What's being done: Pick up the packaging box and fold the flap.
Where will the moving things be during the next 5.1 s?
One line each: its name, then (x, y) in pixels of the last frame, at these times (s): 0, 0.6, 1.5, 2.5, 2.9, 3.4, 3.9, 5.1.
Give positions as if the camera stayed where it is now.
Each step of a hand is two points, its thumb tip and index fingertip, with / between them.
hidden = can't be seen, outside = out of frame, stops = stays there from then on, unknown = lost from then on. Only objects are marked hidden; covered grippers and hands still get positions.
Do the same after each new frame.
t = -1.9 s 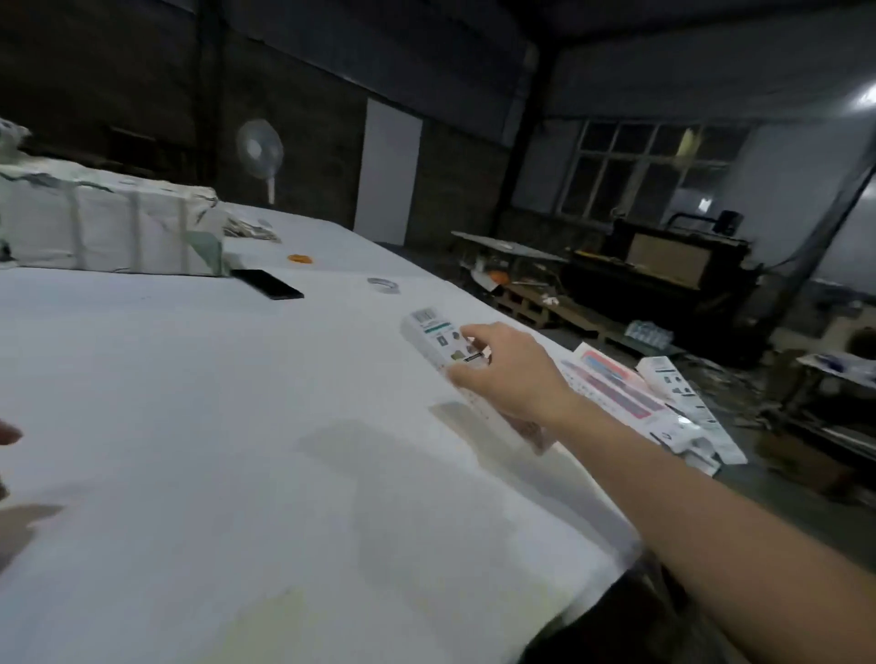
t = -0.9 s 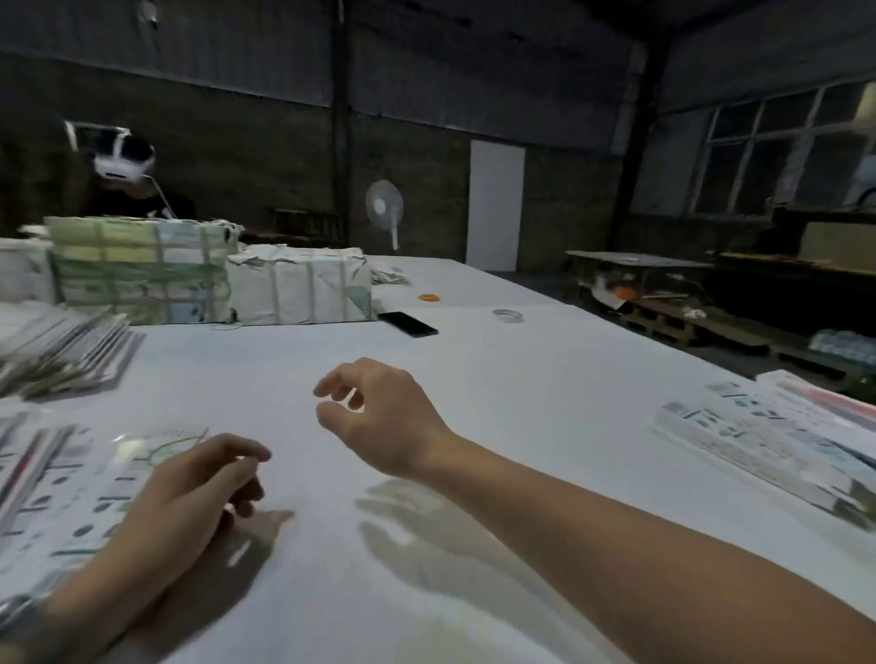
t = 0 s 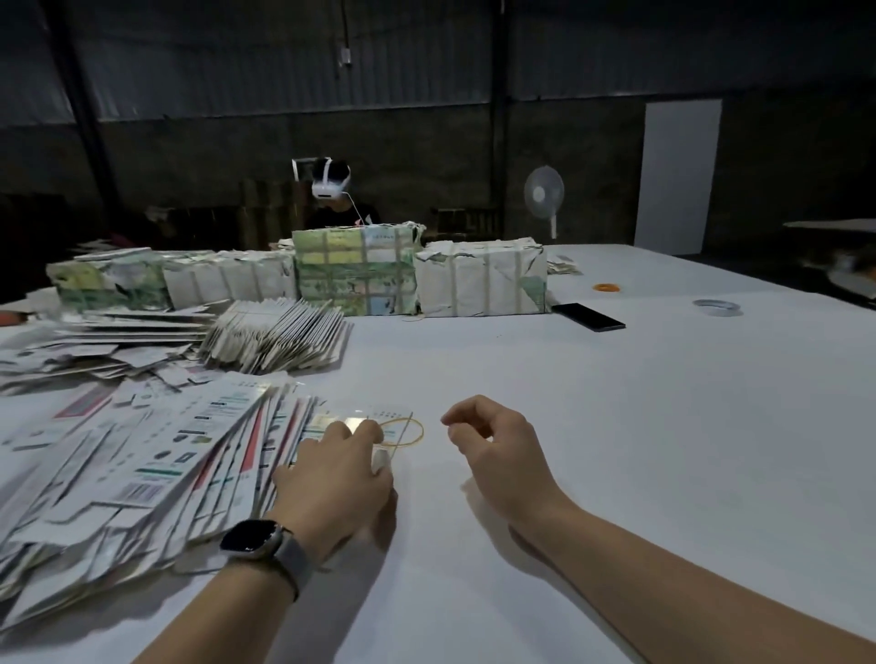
white and red toothbrush box: (342, 445) (319, 449) (423, 438) (391, 409) (404, 417) (454, 413) (459, 441) (456, 441)
left hand: (386, 456)/(380, 436) (308, 419)/(301, 351) (378, 372)/(427, 363) (355, 337)/(395, 327) (358, 319)/(392, 312) (422, 316)/(403, 284) (427, 346)/(420, 312) (420, 340)/(408, 313)
right hand: (456, 426)/(441, 427) (456, 430)/(440, 428) (426, 386)/(418, 341) (364, 371)/(346, 331) (404, 354)/(396, 274) (451, 334)/(440, 275) (455, 321)/(447, 308) (425, 314)/(416, 299)

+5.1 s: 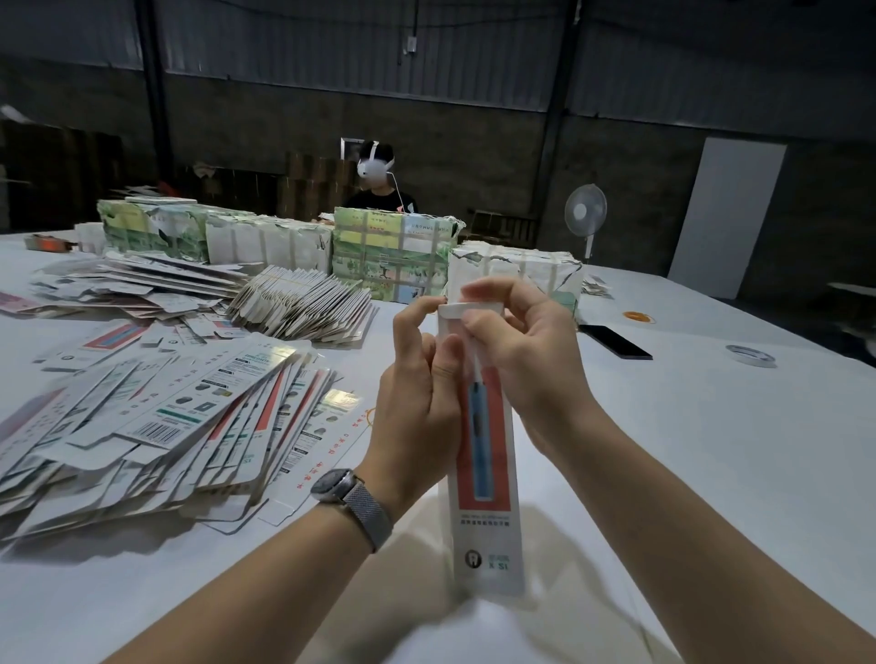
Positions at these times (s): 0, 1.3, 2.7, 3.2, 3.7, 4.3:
white and red toothbrush box: (482, 441) (475, 443) (455, 427) (550, 390) outside outside
left hand: (459, 334)/(451, 305) (473, 336)/(459, 284) (440, 304)/(440, 274) (457, 319)/(446, 292) unknown
right hand: (467, 308)/(462, 292) (485, 285)/(471, 282) (466, 295)/(483, 269) (481, 361)/(501, 263) outside (634, 454)/(598, 423)

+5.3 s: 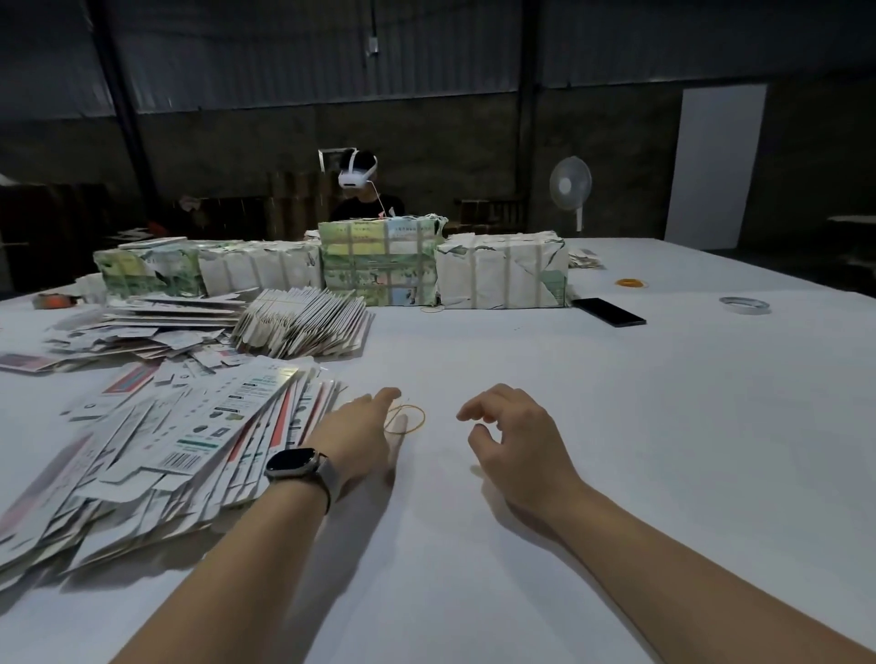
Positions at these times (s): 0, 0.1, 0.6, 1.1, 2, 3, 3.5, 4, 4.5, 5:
white and red toothbrush box: hidden hidden (345, 454) (346, 462) (471, 418) (443, 400) (421, 401) (424, 424) (415, 425) (426, 440)
left hand: (390, 420)/(394, 384) (372, 429)/(383, 376) (397, 425)/(390, 385) (358, 412)/(363, 359) (440, 335)/(477, 334) (428, 322)/(466, 324) (411, 329)/(400, 283) (404, 330)/(417, 300) (408, 324)/(396, 287) (415, 327)/(424, 294)
right hand: (479, 428)/(459, 424) (479, 428)/(459, 424) (479, 427)/(459, 424) (477, 428)/(457, 427) (482, 372)/(467, 346) (459, 310)/(464, 239) (434, 301)/(438, 270) (427, 315)/(433, 306) (419, 309)/(432, 269) (438, 317)/(428, 297)

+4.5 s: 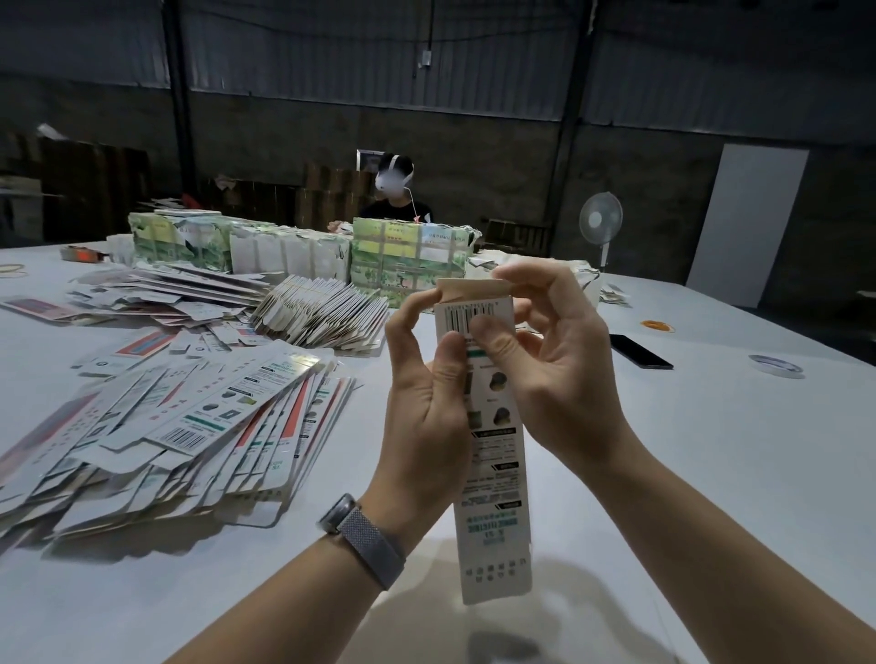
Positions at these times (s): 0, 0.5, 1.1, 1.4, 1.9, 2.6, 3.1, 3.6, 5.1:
white and red toothbrush box: (487, 445) (491, 463) (497, 472) (498, 469) (500, 473) (490, 464) (486, 466) (467, 463) (753, 515)
left hand: (461, 331)/(455, 289) (464, 334)/(481, 302) (455, 335)/(477, 306) (469, 338)/(480, 302) (478, 337)/(490, 297) (489, 343)/(485, 273) (487, 343)/(492, 295) (464, 331)/(476, 307) (525, 392)/(525, 350)
right hand: (473, 317)/(496, 276) (489, 328)/(484, 305) (497, 306)/(482, 309) (491, 308)/(483, 301) (482, 313)/(478, 309) (503, 295)/(494, 302) (517, 292)/(488, 308) (499, 329)/(504, 292) (604, 434)/(640, 322)

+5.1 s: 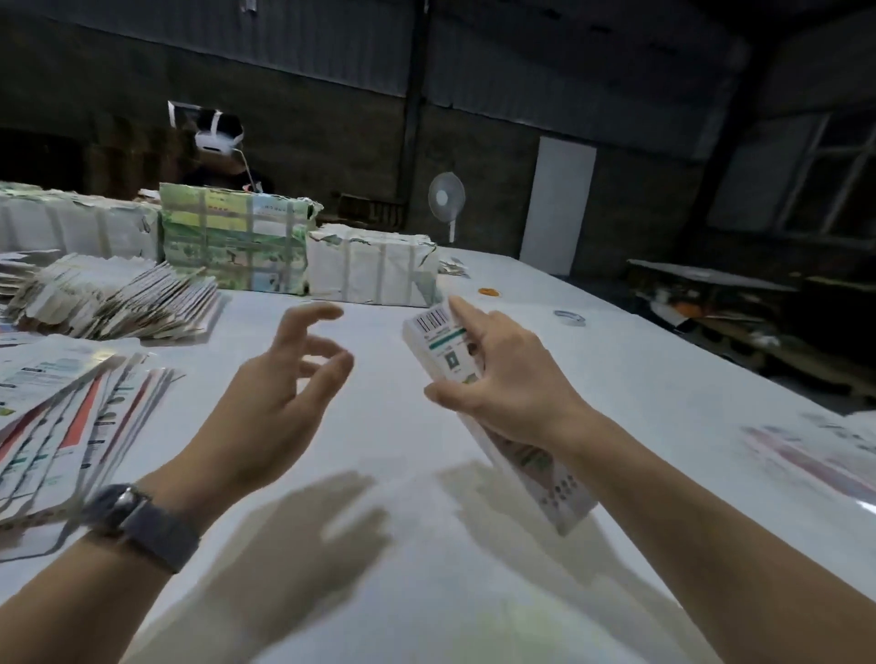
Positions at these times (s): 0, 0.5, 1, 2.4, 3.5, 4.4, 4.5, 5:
white and red toothbrush box: (495, 413) (853, 499) (864, 502) hidden hidden hidden hidden hidden
white and red toothbrush box: (34, 383) hidden hidden (278, 370) (275, 409) (286, 397) (292, 391) (299, 389)
right hand: (426, 382)/(451, 283) (760, 463)/(760, 435) (503, 397)/(497, 386) (336, 345)/(342, 308) (316, 326)/(311, 273) (322, 315)/(318, 259) (329, 312)/(321, 257) (344, 292)/(328, 268)

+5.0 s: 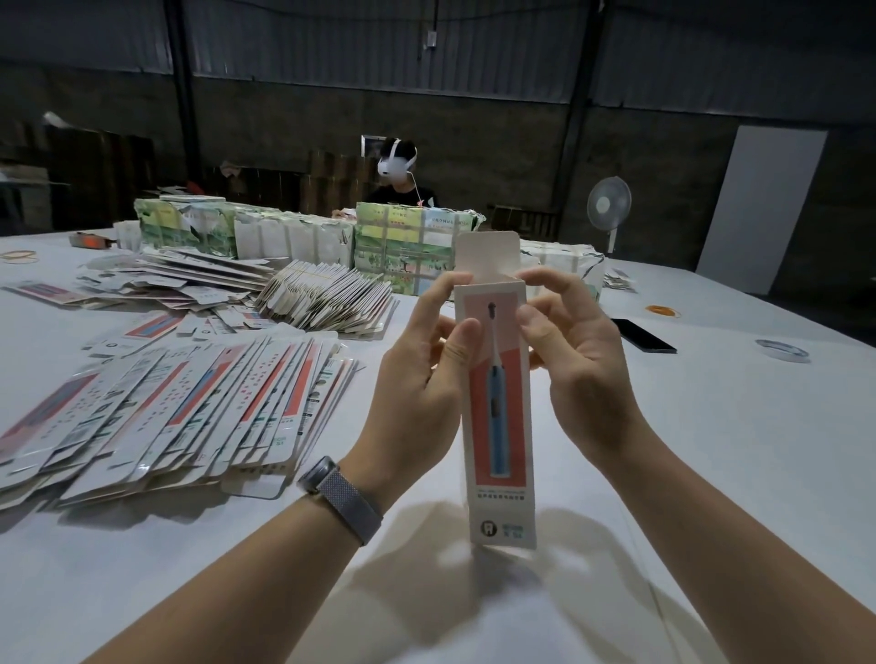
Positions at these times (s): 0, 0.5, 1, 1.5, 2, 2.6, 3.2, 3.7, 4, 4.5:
white and red toothbrush box: (495, 405) (508, 417) (513, 443) (507, 449) (504, 451) (499, 459) (497, 457) (502, 459) (503, 456) (482, 436)
left hand: (472, 322)/(475, 278) (484, 323)/(482, 271) (490, 329)/(491, 290) (491, 332)/(500, 290) (491, 331)/(499, 274) (496, 332)/(499, 274) (508, 333)/(517, 265) (499, 340)/(512, 284) (493, 335)/(507, 294) (468, 313)/(474, 275)
right hand: (523, 304)/(510, 279) (536, 289)/(531, 280) (532, 298)/(535, 273) (513, 299)/(514, 301) (509, 299)/(505, 297) (511, 293)/(503, 299) (528, 282)/(515, 287) (545, 280)/(523, 315) (556, 287)/(538, 296) (511, 306)/(521, 288)

